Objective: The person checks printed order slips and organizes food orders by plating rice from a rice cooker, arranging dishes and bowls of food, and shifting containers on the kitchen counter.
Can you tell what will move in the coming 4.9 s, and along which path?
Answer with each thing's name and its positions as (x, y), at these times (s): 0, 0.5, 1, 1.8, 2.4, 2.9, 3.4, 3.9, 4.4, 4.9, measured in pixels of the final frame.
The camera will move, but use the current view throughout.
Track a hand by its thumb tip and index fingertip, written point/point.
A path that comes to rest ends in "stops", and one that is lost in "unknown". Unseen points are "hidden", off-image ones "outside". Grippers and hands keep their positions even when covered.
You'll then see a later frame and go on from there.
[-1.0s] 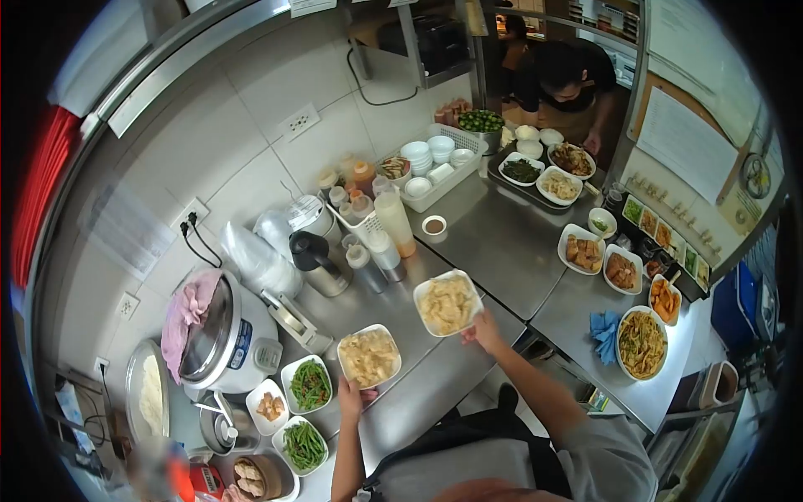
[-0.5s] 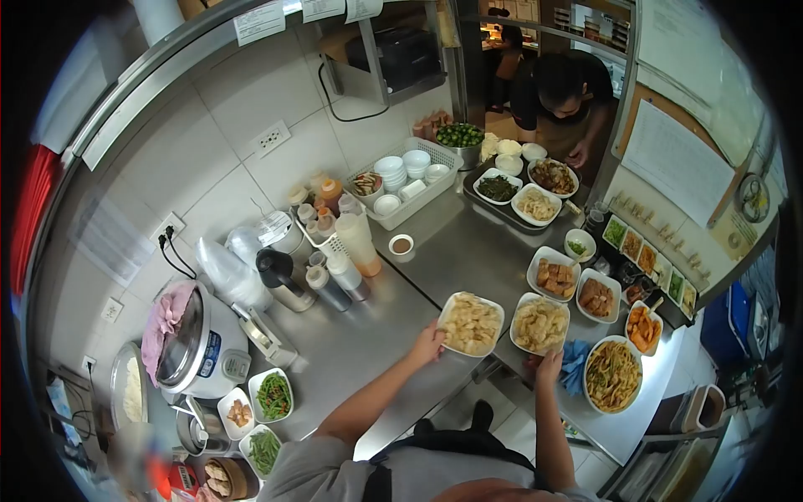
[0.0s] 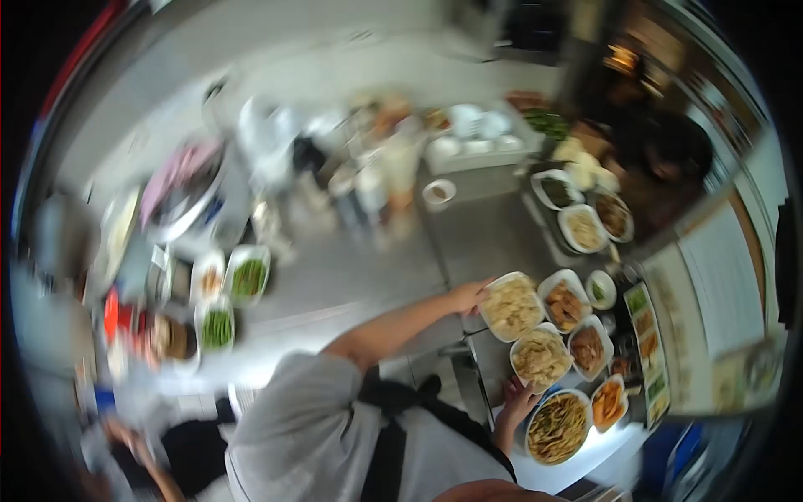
bamboo dumpling steamer on white plate: (172, 338) (172, 338) (168, 341) (270, 362) (338, 297) (340, 283) (338, 282) (349, 281) stops
translucent squeeze bottle of dark sauce: (373, 201) (373, 201) (373, 201) (373, 197) (403, 221) (420, 262) (423, 265) (401, 252) stops
left hand: (488, 292)/(493, 279) (231, 370)/(226, 365) (185, 369)/(178, 367) (273, 391)/(263, 384) (323, 331)/(308, 314) (322, 312)/(310, 301) (318, 310)/(307, 298) (313, 323)/(315, 325) (423, 350)/(421, 361) (517, 435)/(521, 432)
right hand: (532, 385)/(541, 383) (419, 362)/(424, 364) (276, 306)/(275, 301) (364, 215)/(391, 189) (395, 235)/(419, 216) (412, 274)/(432, 249) (412, 279)/(435, 252) (401, 278)/(427, 250) (551, 360)/(542, 365) (640, 390)/(645, 389)

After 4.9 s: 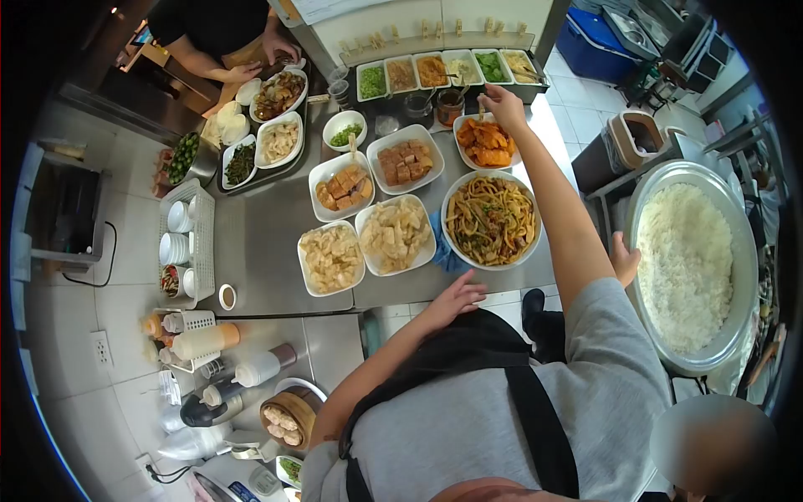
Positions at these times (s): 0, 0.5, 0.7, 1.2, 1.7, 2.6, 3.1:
large round bowl of stir-fried noodles: (491, 220) (494, 214) (493, 214) (496, 222) (475, 230) (316, 286) (269, 294)
wooden clothespin: (482, 108) (520, 135) (519, 157) (526, 170) (510, 174) (285, 221) (233, 253)
left hand: (472, 291)/(476, 275) (481, 263)/(489, 259) (481, 263)/(488, 258) (470, 266)/(482, 268) (446, 270)/(452, 278) (336, 340)/(345, 322) (293, 333)/(300, 318)
right hand: (481, 96)/(484, 88) (524, 136)/(523, 135) (525, 157)/(525, 156) (536, 164)/(535, 163) (539, 169)/(498, 178) (497, 220)/(490, 204) (425, 205)/(420, 208)

